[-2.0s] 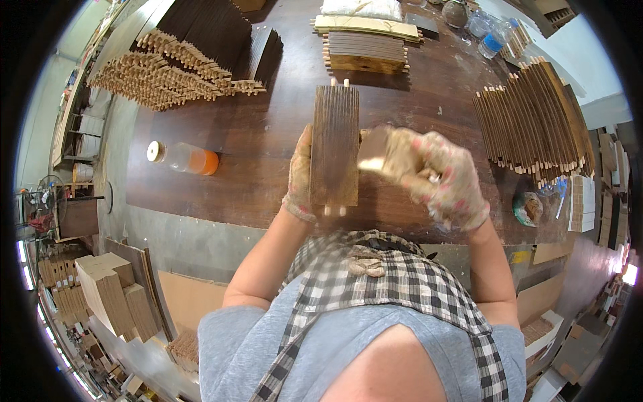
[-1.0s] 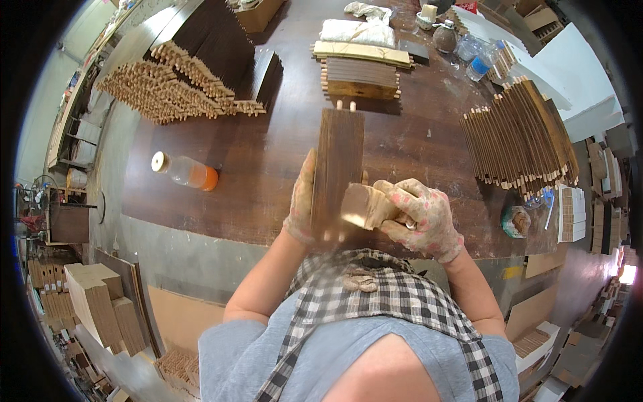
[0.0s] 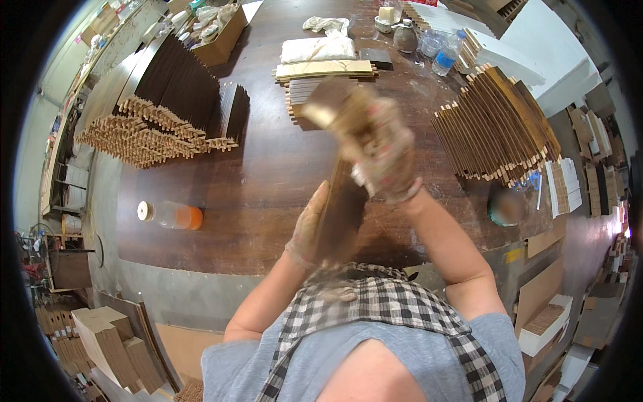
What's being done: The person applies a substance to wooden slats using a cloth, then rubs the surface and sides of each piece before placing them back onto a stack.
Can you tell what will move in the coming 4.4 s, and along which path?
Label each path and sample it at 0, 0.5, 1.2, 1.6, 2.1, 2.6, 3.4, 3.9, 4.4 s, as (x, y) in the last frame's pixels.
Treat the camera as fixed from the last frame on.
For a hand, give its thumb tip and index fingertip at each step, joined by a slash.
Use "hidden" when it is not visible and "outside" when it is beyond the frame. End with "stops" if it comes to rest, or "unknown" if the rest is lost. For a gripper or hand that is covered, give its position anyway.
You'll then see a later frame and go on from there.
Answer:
cloth-wrapped scraper: (337, 108) (397, 162) (342, 231) (329, 243) (317, 240) (370, 89) (365, 136) (341, 101) (373, 152)
wooden slat with dowels: (344, 206) (302, 177) (312, 199) (306, 190) (318, 186) (320, 208) (324, 198) (330, 194) (291, 179)
left hand: (319, 183)/(354, 182) (281, 158)/(306, 160) (297, 179)/(329, 168) (279, 179)/(313, 164) (289, 180)/(335, 172) (301, 195)/(339, 186) (299, 187)/(336, 182) (309, 182)/(337, 175) (285, 175)/(276, 159)
right hand: (334, 141)/(357, 105) (385, 188)/(398, 148) (363, 252)/(347, 207) (357, 254)/(344, 220) (341, 247)/(327, 214) (374, 111)/(378, 83) (367, 166)/(371, 130) (338, 126)/(353, 93) (363, 173)/(378, 140)

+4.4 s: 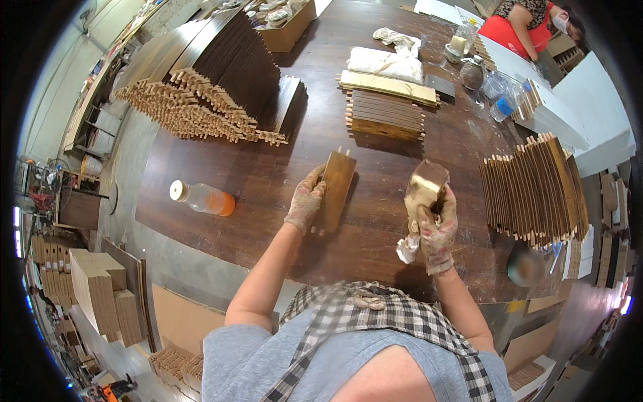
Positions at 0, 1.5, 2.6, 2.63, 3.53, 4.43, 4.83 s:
cloth-wrapped scraper: (425, 191) (417, 210) (438, 223) (439, 223) (390, 195) (381, 243) (420, 229)
wooden slat with dowels: (334, 191) (291, 112) (296, 108) stops
wooden slat with dowels: (385, 132) (385, 132) (385, 149) (386, 151) (370, 239) (349, 197) (350, 188)
left hand: (328, 185)/(322, 166) (284, 146)/(279, 141) (380, 172)/(389, 146) (381, 174)/(391, 148) (352, 208)/(383, 217) (320, 174)/(364, 183) (322, 171)/(358, 166)
right hand: (410, 209)/(433, 180) (413, 229)/(428, 203) (433, 237)/(443, 218) (435, 236)/(443, 219) (406, 217)/(409, 180) (398, 256)/(395, 228) (426, 246)/(431, 216)

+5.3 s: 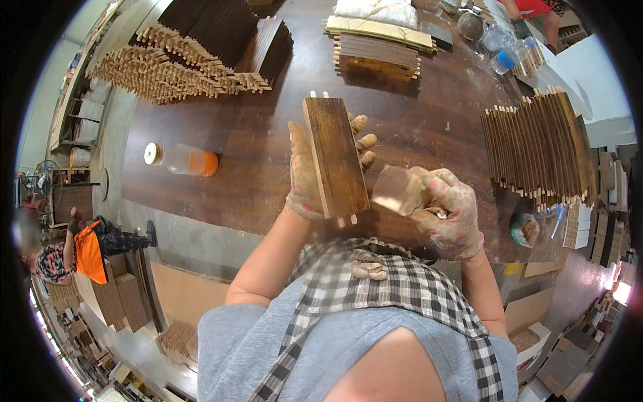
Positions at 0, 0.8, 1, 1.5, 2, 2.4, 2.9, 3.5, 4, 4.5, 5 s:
cloth-wrapped scraper: (399, 191) (405, 191) (351, 213) (397, 78) (395, 128) (381, 124) (391, 87) (332, 105) (417, 140) (409, 155) (403, 156)
wooden slat with dowels: (337, 158) (334, 149) (352, 150) (357, 172) (357, 175) (363, 174) (360, 168) (361, 174) (303, 115) (312, 130) (282, 44)
left hand: (294, 122)/(351, 112) (293, 116)/(355, 120) (312, 118)/(365, 124) (327, 138)/(377, 148) (329, 144)/(372, 154) (343, 134)/(382, 145) (340, 143)/(375, 143) (335, 131)/(372, 132) (306, 108)/(315, 100) (317, 137)/(293, 107) (286, 72)/(281, 41)
right hand: (411, 215)/(414, 173) (418, 208)/(418, 174) (380, 228)/(365, 191) (408, 93)/(409, 68) (417, 147)/(413, 115) (390, 140)/(391, 108) (392, 122)/(405, 79) (337, 129)/(348, 90) (414, 162)/(428, 130) (407, 174)/(420, 144) (404, 175)/(416, 144)

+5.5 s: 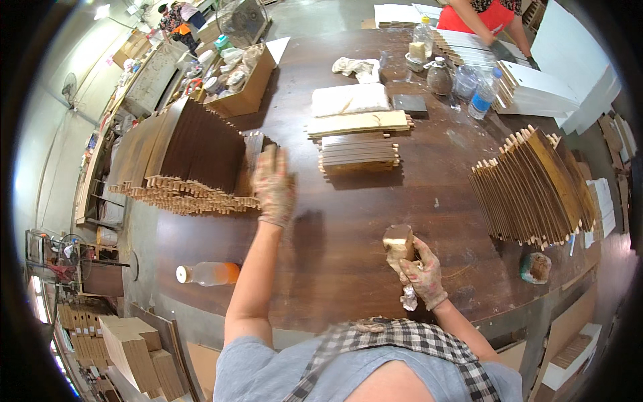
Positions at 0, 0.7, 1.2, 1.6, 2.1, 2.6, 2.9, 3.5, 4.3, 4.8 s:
cloth-wrapped scraper: (398, 246) (406, 245) (412, 248) (429, 250) (400, 248) (373, 259) (377, 263) (398, 276) (380, 248) (398, 263)
wooden slat with dowels: hidden (359, 175) (367, 176) (354, 177) (356, 275) (365, 290) (365, 290) (356, 283) (373, 290) (371, 295)
left hand: (294, 173)/(283, 147) (366, 203)/(368, 182) (371, 190)/(359, 166) (361, 193)/(358, 176) (324, 268)/(367, 263) (342, 274)/(377, 273) (342, 275)/(376, 272) (324, 269)/(368, 269) (346, 279)/(378, 274) (351, 280)/(382, 278)
right hand: (399, 262)/(406, 239) (406, 262)/(414, 237) (412, 263)/(418, 241) (429, 263)/(434, 238) (412, 273)/(411, 234) (395, 278)/(388, 240) (399, 280)/(395, 243) (410, 289)/(403, 258) (403, 262)/(393, 231) (416, 281)/(411, 245)

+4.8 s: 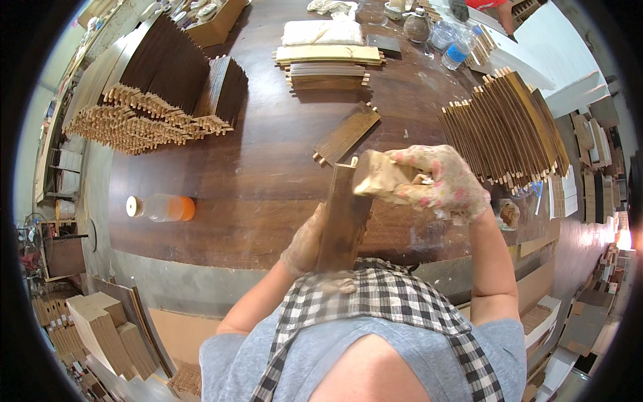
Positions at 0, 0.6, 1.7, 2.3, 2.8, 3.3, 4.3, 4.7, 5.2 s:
cloth-wrapped scraper: (378, 175) (377, 169) (361, 250) (362, 219) (336, 178) (349, 140) (294, 163) (385, 148) (380, 201)
wooden slat with dowels: (344, 219) (344, 213) (314, 186) (310, 177) (339, 195) (343, 197) (336, 208) (317, 184) (313, 180)
left hand: (322, 200)/(354, 201) (319, 195)/(353, 197) (288, 172)/(327, 165) (277, 164)/(322, 155) (309, 172)/(349, 173) (319, 179)/(354, 179) (316, 184)/(347, 178) (298, 174)/(317, 168) (282, 168)/(320, 159)
right hand: (398, 194)/(391, 156) (398, 183)/(390, 148) (381, 259)/(370, 231) (381, 229)/(372, 201) (352, 188)/(346, 157) (359, 152)/(357, 128) (307, 180)/(307, 145) (383, 170)/(390, 133) (390, 224)/(390, 185)

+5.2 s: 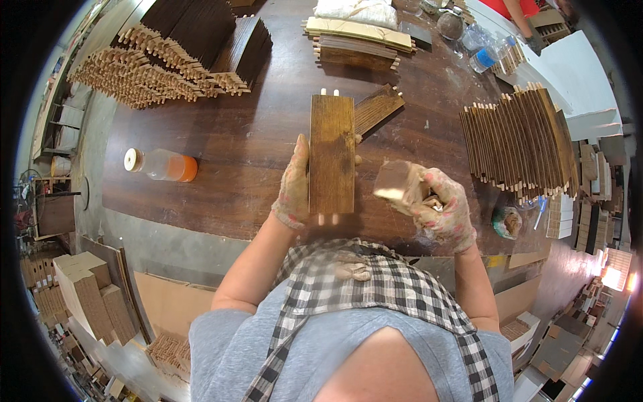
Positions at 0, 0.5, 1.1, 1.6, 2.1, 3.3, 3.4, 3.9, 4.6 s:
cloth-wrapped scraper: (400, 185) (373, 196) (393, 140) (414, 131) (345, 133) (395, 146) (392, 146) (416, 143) (348, 176)
wooden slat with dowels: (332, 154) (327, 145) (344, 180) (341, 172) (357, 181) (255, 45) (248, 39) (259, 51) (259, 51)
wooden slat with dowels: (372, 113) (372, 113) (372, 113) (372, 113) (372, 113) (372, 113) (372, 113) (372, 113) (343, 123)
left hand: (301, 137)/(342, 133) (295, 130)/(338, 129) (323, 157)/(356, 163) (312, 149)/(352, 156) (342, 148)/(366, 155) (260, 61)/(248, 37) (255, 55)/(243, 32) (362, 135)/(363, 96) (313, 122)/(357, 124)
right hand: (407, 211)/(413, 170) (388, 216)/(387, 181) (406, 162)/(408, 123) (424, 156)/(423, 123) (348, 155)/(364, 124) (394, 162)/(401, 140) (394, 162)/(400, 141) (412, 161)/(428, 135) (372, 191)/(368, 151)

